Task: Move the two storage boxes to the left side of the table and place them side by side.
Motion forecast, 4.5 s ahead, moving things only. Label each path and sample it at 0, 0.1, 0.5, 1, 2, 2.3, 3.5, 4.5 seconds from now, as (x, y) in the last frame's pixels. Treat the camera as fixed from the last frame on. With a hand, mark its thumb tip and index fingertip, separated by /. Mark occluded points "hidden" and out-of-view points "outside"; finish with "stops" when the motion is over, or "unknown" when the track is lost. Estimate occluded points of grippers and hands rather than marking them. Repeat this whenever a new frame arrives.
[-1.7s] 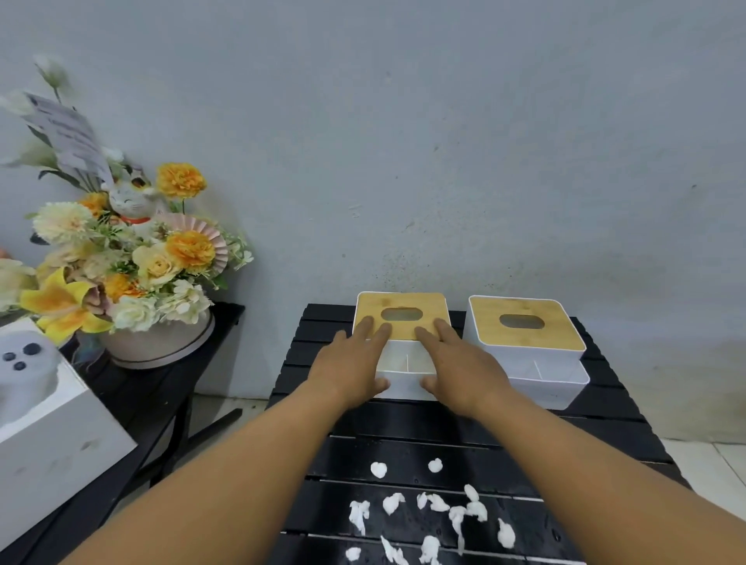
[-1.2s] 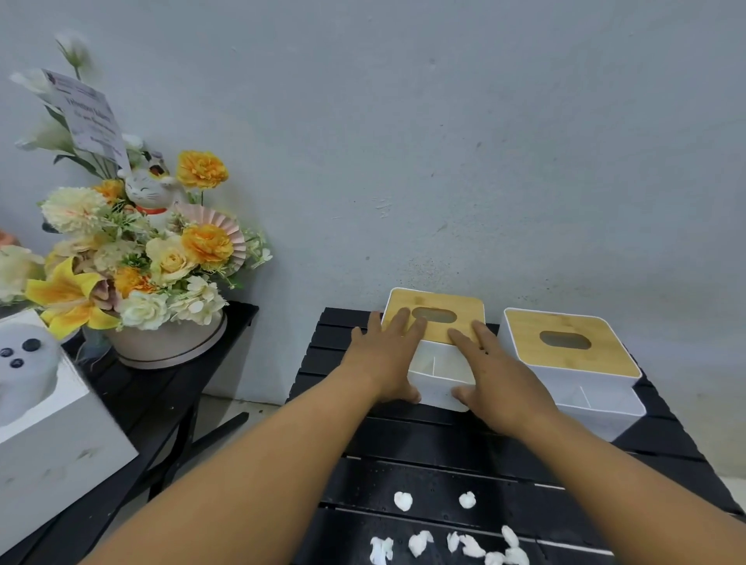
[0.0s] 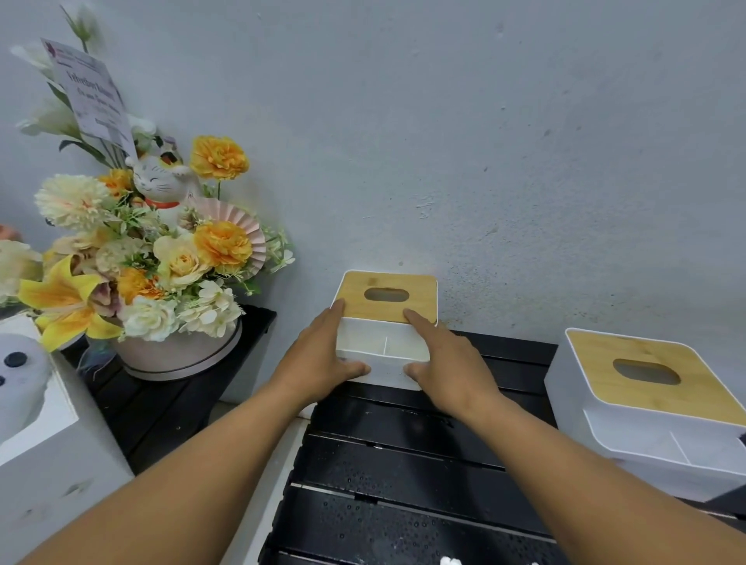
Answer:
white storage box with wooden lid: (647, 410) (647, 410) (647, 410) (647, 410) (555, 367) (509, 350) (489, 341) (488, 343)
left hand: (372, 364)/(344, 297) (371, 364)/(342, 297) (370, 368)/(338, 294) (427, 358)/(410, 320) (546, 395)/(526, 356) (487, 369)/(467, 351) (429, 375)/(412, 352) outside
right hand: (407, 358)/(406, 304) (407, 358)/(406, 305) (410, 361)/(408, 301) (567, 362)/(561, 336) (635, 409)/(615, 374) (558, 378)/(566, 344) (517, 377)/(530, 329) outside

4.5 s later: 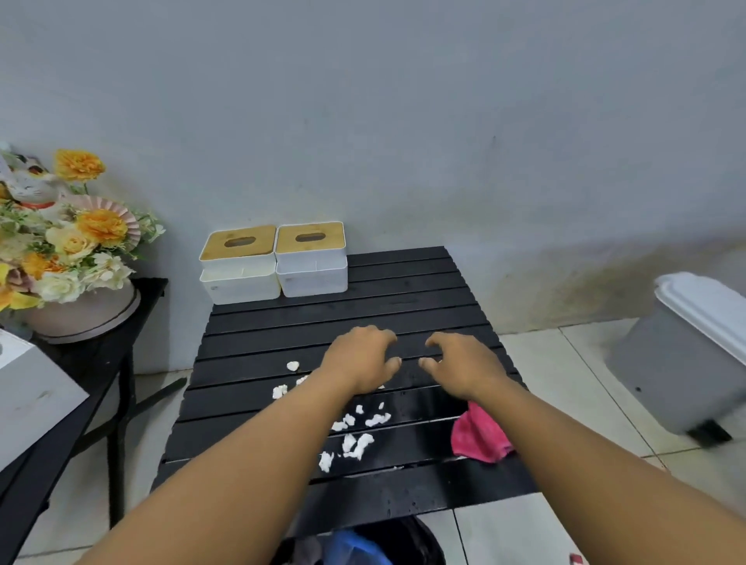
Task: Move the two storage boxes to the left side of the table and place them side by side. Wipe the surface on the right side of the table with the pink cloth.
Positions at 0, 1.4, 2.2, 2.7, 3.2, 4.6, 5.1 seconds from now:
pink cloth: (480, 433) (424, 323) (393, 269) (389, 274) (375, 279) (371, 271) (388, 284)
left hand: (400, 358)/(393, 336) (369, 334)/(362, 308) (356, 307)/(350, 289) stops
right hand: (419, 356)/(426, 342) (425, 320)/(428, 298) (398, 268)/(400, 250) (394, 270)/(388, 255) (377, 273)/(364, 266) (371, 266)/(359, 257) (388, 276)/(373, 275)

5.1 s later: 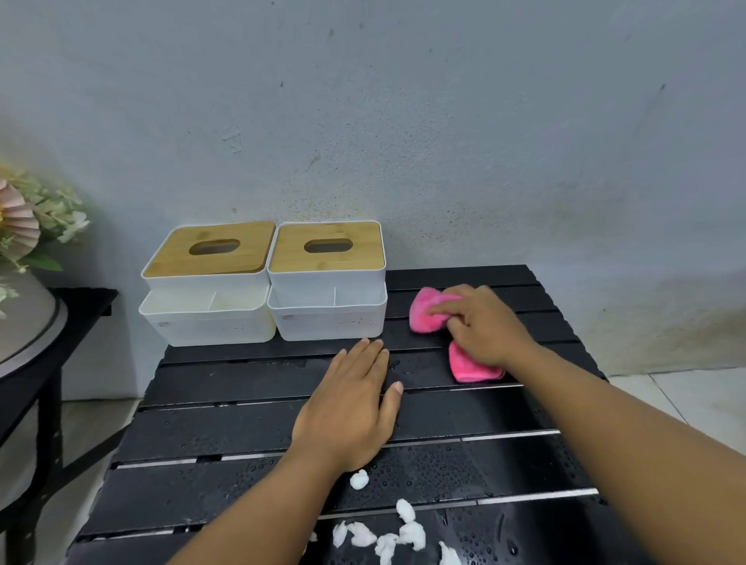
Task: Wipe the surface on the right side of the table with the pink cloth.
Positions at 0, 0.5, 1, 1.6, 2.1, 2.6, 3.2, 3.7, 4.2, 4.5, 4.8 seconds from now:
pink cloth: (452, 332) (431, 304) (445, 301) (423, 303) (451, 341) (434, 317) (448, 307) (441, 311) (426, 302) (522, 299) (513, 296)
right hand: (450, 315)/(425, 310) (426, 295)/(407, 280) (436, 289)/(429, 272) (411, 287)/(390, 274) (448, 325)/(417, 320) (432, 304)/(414, 287) (447, 294)/(428, 278) (437, 296)/(415, 286) (422, 292)/(403, 272) (518, 295)/(508, 271) (512, 287)/(511, 274)

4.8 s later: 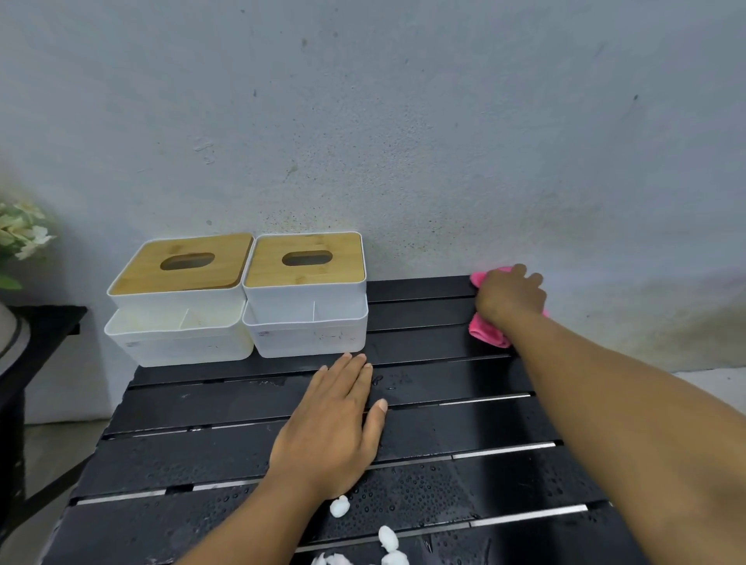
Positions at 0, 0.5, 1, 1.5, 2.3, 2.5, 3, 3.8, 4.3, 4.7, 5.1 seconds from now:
pink cloth: (497, 305) (504, 305) (414, 320) (462, 311) (457, 346) (490, 338) (486, 362) (516, 324) (483, 317) (422, 352) (403, 322)
left hand: (383, 398)/(371, 354) (382, 397)/(370, 353) (384, 400)/(372, 353) (382, 399)/(371, 352) (381, 402)/(373, 354) (381, 402)/(379, 357) (381, 401)/(379, 356) (380, 402)/(378, 357) (379, 401)/(377, 358) (372, 400)/(368, 372) (370, 401)/(366, 374)
right hand: (495, 296)/(495, 283) (504, 294)/(500, 274) (399, 293)/(404, 286) (460, 299)/(451, 279) (454, 335)/(439, 314) (494, 322)/(476, 303) (486, 345)/(470, 329) (518, 316)/(507, 294) (479, 307)/(473, 288) (407, 340)/(381, 333) (397, 315)/(373, 302)

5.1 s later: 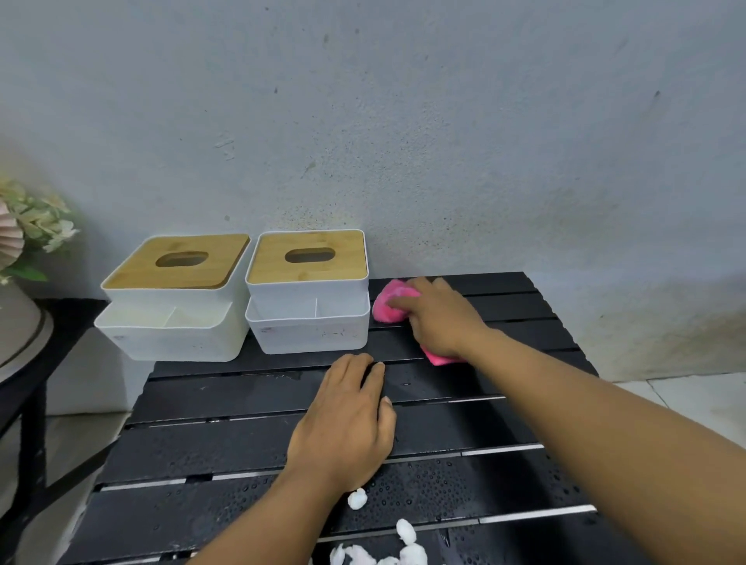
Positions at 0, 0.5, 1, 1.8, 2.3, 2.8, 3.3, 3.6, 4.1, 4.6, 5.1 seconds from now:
pink cloth: (417, 319) (445, 316) (511, 325) (470, 332) (496, 308) (514, 317) (506, 310) (476, 353) (484, 346) (540, 421) (550, 424)
left hand: (387, 396)/(382, 370) (388, 395)/(383, 368) (388, 395)/(382, 364) (387, 395)/(382, 370) (387, 396)/(382, 367) (388, 396)/(382, 367) (388, 396)/(383, 367) (387, 396)/(382, 368) (387, 396)/(383, 366) (380, 389)/(383, 362) (333, 328)/(322, 324)
right hand: (412, 312)/(387, 299) (437, 301)/(422, 284) (512, 311)/(497, 293) (464, 315)/(444, 298) (498, 301)/(485, 277) (511, 311)/(496, 289) (501, 307)/(494, 283) (466, 344)/(435, 331) (475, 332)/(462, 318) (541, 395)/(513, 367) (546, 408)/(524, 384)

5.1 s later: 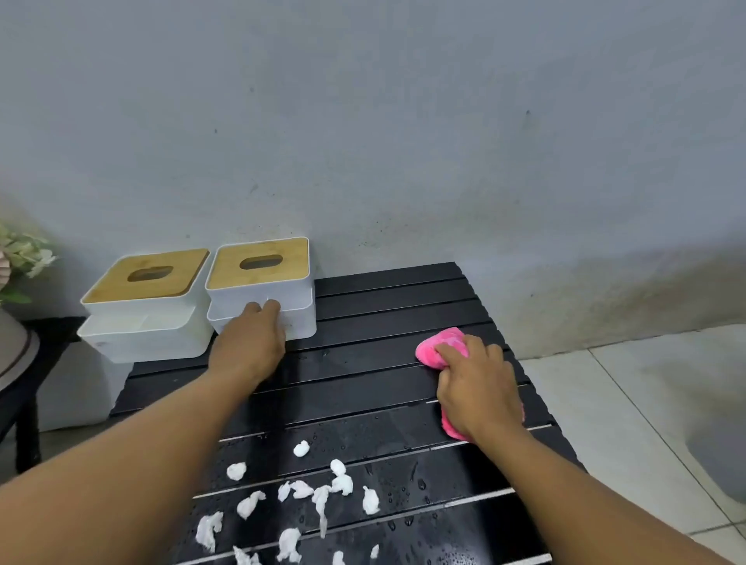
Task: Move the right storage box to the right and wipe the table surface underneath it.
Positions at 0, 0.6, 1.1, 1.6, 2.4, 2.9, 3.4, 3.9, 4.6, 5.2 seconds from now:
white storage box with wooden lid: (146, 304) (146, 304) (146, 304) (146, 304) (146, 304) (160, 305) (183, 298) (323, 284) (350, 274) (270, 279)
white storage box with wooden lid: (261, 290) (377, 267) (412, 271) (423, 273) (447, 270) stops
pink cloth: (457, 380) (460, 380) (461, 383) (480, 381) stops
left hand: (280, 321)/(272, 319) (395, 295)/(384, 300) (427, 294)/(416, 281) (404, 298)/(382, 311) (368, 297)/(351, 283) (168, 335)/(157, 316) (206, 326)/(200, 322) (356, 313)/(344, 312) (381, 298)/(372, 303) (298, 303)/(285, 310)
right hand: (452, 367)/(439, 351) (459, 368)/(453, 352) (461, 377)/(457, 365) (480, 364)/(468, 348) stops

